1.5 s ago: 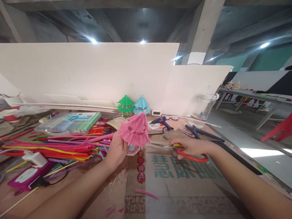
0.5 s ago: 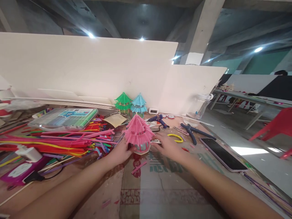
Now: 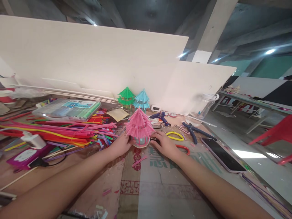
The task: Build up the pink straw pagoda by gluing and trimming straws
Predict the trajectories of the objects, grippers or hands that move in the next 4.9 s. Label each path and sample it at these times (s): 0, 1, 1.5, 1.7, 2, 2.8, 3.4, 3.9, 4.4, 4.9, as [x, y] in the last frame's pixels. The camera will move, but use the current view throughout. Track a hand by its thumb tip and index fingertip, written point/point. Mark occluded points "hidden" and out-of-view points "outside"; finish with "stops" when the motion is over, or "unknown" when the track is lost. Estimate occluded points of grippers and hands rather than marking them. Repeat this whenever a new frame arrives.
short pink straw piece: [140, 161] [140, 161] [140, 161] [140, 161] [138, 161] [150, 114] [147, 117] [147, 118] [149, 116] [137, 153]
right hand: [151, 141]/[149, 137] [157, 123]/[155, 122] [147, 118]/[146, 120] [155, 119]/[155, 122] [144, 157]/[141, 154] [151, 112]/[150, 113] [149, 122]/[153, 129] [148, 121]/[152, 129] [149, 124]/[153, 131] [141, 149]/[147, 155]

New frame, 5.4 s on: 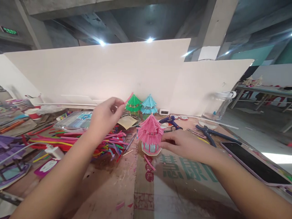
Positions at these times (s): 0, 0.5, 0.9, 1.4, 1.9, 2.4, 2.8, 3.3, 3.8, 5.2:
long pink straw: [122, 106] [193, 138] [187, 151] [177, 158] [179, 155] [183, 161] [180, 159] stops
blue hot glue gun: [170, 120] [170, 120] [170, 120] [170, 120] [170, 120] [170, 120] [170, 120] [169, 118] [183, 105] [174, 114]
left hand: [124, 105]/[123, 106] [172, 110]/[165, 113] [153, 105]/[152, 106] [160, 112]/[159, 115] [152, 111]/[151, 113] [152, 111]/[152, 115] stops
right hand: [159, 143]/[167, 150] [170, 122]/[167, 129] [169, 125]/[175, 133] [159, 131]/[165, 140] [163, 125]/[172, 136] [166, 126]/[171, 134] [180, 123]/[182, 127] [167, 122]/[169, 122] [176, 109]/[173, 112] [169, 124]/[172, 121]

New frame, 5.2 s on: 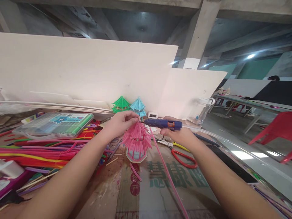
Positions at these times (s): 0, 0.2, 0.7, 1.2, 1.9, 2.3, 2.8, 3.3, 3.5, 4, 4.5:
blue hot glue gun: [163, 124] [164, 124] [164, 124] [163, 126] [164, 131] stops
right hand: [158, 130]/[161, 127] [158, 130]/[160, 126] [158, 131]/[160, 127] [157, 133]/[161, 131] [159, 139]/[155, 128] [158, 142]/[154, 130] [161, 139]/[158, 131] [159, 141]/[159, 132] [159, 141]/[159, 132] [158, 140]/[156, 129] [158, 139]/[155, 127]

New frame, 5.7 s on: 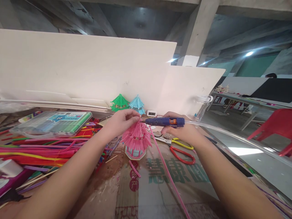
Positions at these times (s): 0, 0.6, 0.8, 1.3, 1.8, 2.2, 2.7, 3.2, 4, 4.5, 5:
blue hot glue gun: [165, 122] [166, 121] [166, 120] [165, 122] [165, 121] [165, 122] [166, 121] [168, 112] [153, 120] [154, 122] [154, 122]
left hand: [141, 117]/[140, 120] [141, 117]/[139, 120] [140, 117]/[138, 120] [138, 117]/[137, 118] [139, 117]/[138, 119] [139, 118]/[138, 119] [139, 118]/[138, 119] [138, 116]/[137, 118] [134, 112]/[135, 113] [135, 111]/[135, 114] [136, 113]/[137, 114]
right hand: [157, 130]/[163, 125] [157, 128]/[163, 123] [158, 127]/[164, 122] [159, 129]/[163, 122] [158, 129]/[162, 120] [157, 129]/[162, 122] [157, 128]/[162, 121] [163, 117]/[165, 120] [152, 122]/[153, 123] [161, 126]/[163, 130] [150, 133]/[156, 139]

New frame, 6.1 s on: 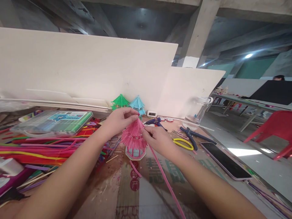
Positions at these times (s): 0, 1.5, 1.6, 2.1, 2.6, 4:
long pink straw: [161, 168] [156, 172] [156, 172] [152, 172] [153, 174] [150, 175]
left hand: [138, 116]/[138, 116] [139, 122]/[138, 121] [139, 122]/[137, 122] [139, 120]/[138, 121] [139, 119]/[138, 120] [139, 122]/[136, 124]
right hand: [141, 130]/[149, 139] [138, 137]/[148, 147] [138, 137]/[148, 147] [138, 140]/[148, 151] [140, 143]/[149, 152] [139, 136]/[148, 147]

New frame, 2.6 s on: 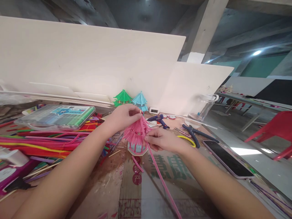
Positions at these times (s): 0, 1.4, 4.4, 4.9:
pink straw pagoda: [137, 134] [137, 134] [144, 132] [144, 132]
long pink straw: [157, 168] [153, 169] [163, 164] [164, 163]
right hand: [143, 139]/[152, 147] [142, 132]/[151, 143] unknown

